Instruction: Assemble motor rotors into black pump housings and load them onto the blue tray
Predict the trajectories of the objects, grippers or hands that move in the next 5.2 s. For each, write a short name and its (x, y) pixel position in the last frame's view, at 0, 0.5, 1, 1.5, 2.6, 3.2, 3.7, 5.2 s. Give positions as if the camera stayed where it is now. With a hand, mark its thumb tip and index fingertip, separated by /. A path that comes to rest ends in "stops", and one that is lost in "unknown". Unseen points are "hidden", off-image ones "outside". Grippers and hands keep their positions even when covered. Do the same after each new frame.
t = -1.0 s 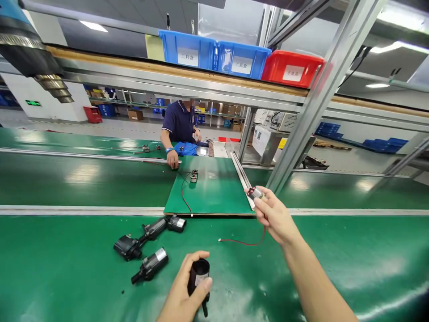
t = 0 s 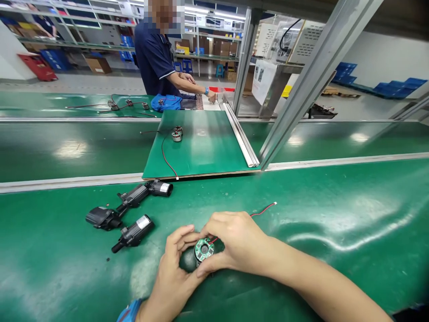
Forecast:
black pump housing: (200, 257) (197, 253) (201, 250) (201, 289) stops
black pump housing: (135, 233) (135, 233) (142, 226) (171, 227) (185, 230) (186, 236) (186, 236) (215, 259)
motor rotor with red wire: (204, 250) (196, 245) hidden hidden hidden hidden hidden hidden
motor rotor with red wire: (178, 131) (178, 131) (178, 131) (178, 131) (209, 162) (182, 232) (186, 229) hidden
left hand: (211, 262)/(191, 228) (200, 257)/(209, 250) (152, 222)/(142, 205) (177, 228)/(174, 212) (191, 236)/(189, 219) (192, 236)/(180, 204) (193, 237)/(179, 218) (148, 189)/(163, 180)
right hand: (193, 281)/(204, 238) (197, 270)/(197, 243) (212, 240)/(207, 231) (189, 157)/(190, 149) (203, 167)/(207, 158) (181, 250)/(171, 223) (184, 257)/(176, 219) (254, 169)/(261, 181)

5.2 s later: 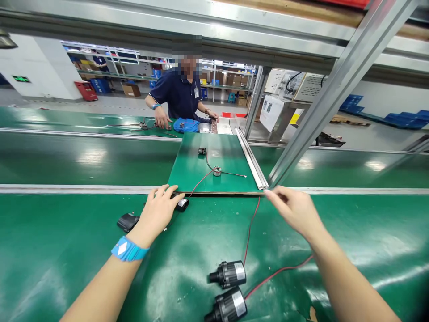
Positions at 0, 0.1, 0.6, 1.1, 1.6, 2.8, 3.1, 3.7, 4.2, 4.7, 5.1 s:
black pump housing: (181, 204) (180, 207) (194, 230) (214, 240) (210, 252) (200, 257) (209, 257) (209, 255) (211, 251) (210, 251) (209, 255)
motor rotor with red wire: (217, 171) (217, 171) (220, 176) (215, 223) (209, 236) (213, 241) (212, 240) (214, 245) (211, 240) stops
left hand: (171, 202)/(183, 194) (172, 207)/(183, 199) (200, 231)/(197, 214) (218, 244)/(212, 220) (215, 256)/(211, 235) (215, 261)/(212, 241) (216, 263)/(213, 243) (218, 261)/(208, 229) (212, 255)/(202, 226) (212, 254)/(206, 237) (214, 254)/(208, 220)
right hand: (266, 192)/(271, 203) (239, 186)/(239, 183) (213, 179)/(218, 175) (211, 239)/(213, 216) (213, 254)/(211, 229) (211, 252)/(207, 232) (217, 265)/(206, 229) (212, 261)/(208, 240) (211, 271)/(204, 234) (214, 271)/(205, 238) (207, 246)/(202, 246)

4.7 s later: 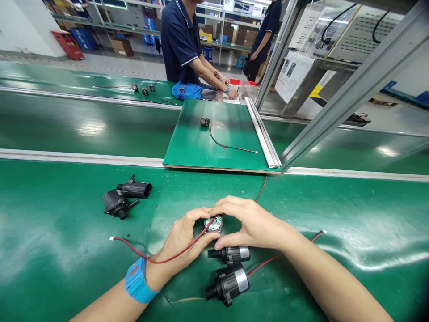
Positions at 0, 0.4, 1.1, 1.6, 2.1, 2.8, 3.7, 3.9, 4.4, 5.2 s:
black pump housing: (229, 284) (229, 284) (229, 284) (229, 284) (229, 284) (229, 284) (229, 284) (229, 284) (229, 284) (206, 251)
black pump housing: (233, 254) (233, 254) (233, 254) (233, 254) (233, 254) (233, 254) (233, 254) (233, 254) (233, 254) (225, 248)
black pump housing: (212, 230) (211, 233) (211, 225) (211, 225) (208, 225) (211, 229) (213, 228) (209, 226) (222, 229) (236, 231)
motor rotor with red wire: (213, 223) (212, 220) (211, 216) (211, 216) (210, 217) (211, 220) (207, 216) (203, 219) hidden hidden
left hand: (214, 232)/(208, 215) (216, 232)/(210, 198) (217, 227)/(215, 205) (217, 229)/(217, 207) (214, 227)/(215, 206) (216, 232)/(209, 196) (212, 230)/(219, 225) (209, 227)/(217, 222) (236, 228)/(233, 218) (196, 260)/(213, 249)
right hand: (217, 253)/(207, 217) (210, 227)/(203, 226) (215, 227)/(211, 210) (218, 226)/(214, 218) (209, 230)/(210, 210) (217, 229)/(211, 212) (214, 228)/(206, 217) (212, 232)/(203, 216) (261, 229)/(246, 222) (239, 251)/(232, 214)

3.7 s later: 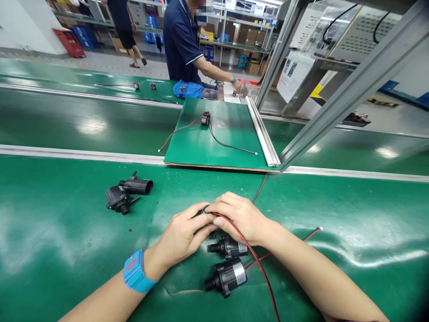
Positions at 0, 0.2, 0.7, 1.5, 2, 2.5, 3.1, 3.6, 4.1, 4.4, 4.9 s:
black pump housing: (227, 277) (227, 277) (227, 277) (205, 246) (207, 256) (201, 243) (415, 259) hidden hidden hidden hidden
black pump housing: (230, 248) (230, 248) (230, 248) (224, 241) (226, 246) (217, 240) outside hidden hidden hidden hidden
black pump housing: (212, 224) (208, 221) (221, 225) (235, 227) (244, 242) hidden hidden hidden hidden hidden hidden
left hand: (212, 225)/(218, 221) (209, 223)/(216, 218) (235, 224)/(232, 215) (196, 254)/(212, 244) (204, 274)/(202, 232) (197, 272)/(187, 228) outside unknown
right hand: (213, 223)/(206, 213) (211, 227)/(203, 212) (259, 225)/(245, 219) (237, 246)/(231, 211) (233, 284)/(229, 220) (206, 275)/(207, 229) outside unknown

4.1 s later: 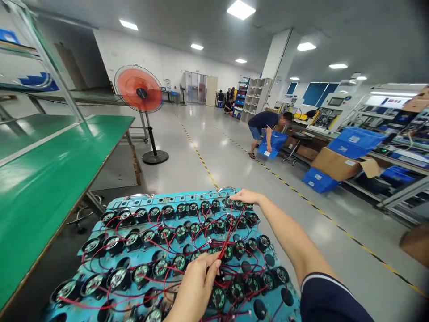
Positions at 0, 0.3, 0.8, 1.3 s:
black pump housing: (216, 209) (225, 205) stops
black pump housing: (226, 211) (234, 205) stops
left hand: (222, 258)/(228, 260) (222, 245)/(228, 250) (224, 236)/(230, 243) (226, 236)/(231, 244)

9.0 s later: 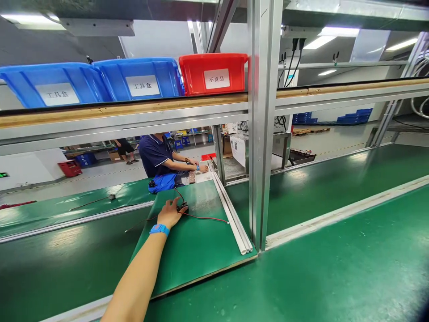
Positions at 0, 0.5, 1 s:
bunch of wired motor rotors: (182, 207) (193, 242) outside
left hand: (185, 208)/(178, 200) (198, 244)/(195, 233) outside/(194, 318)

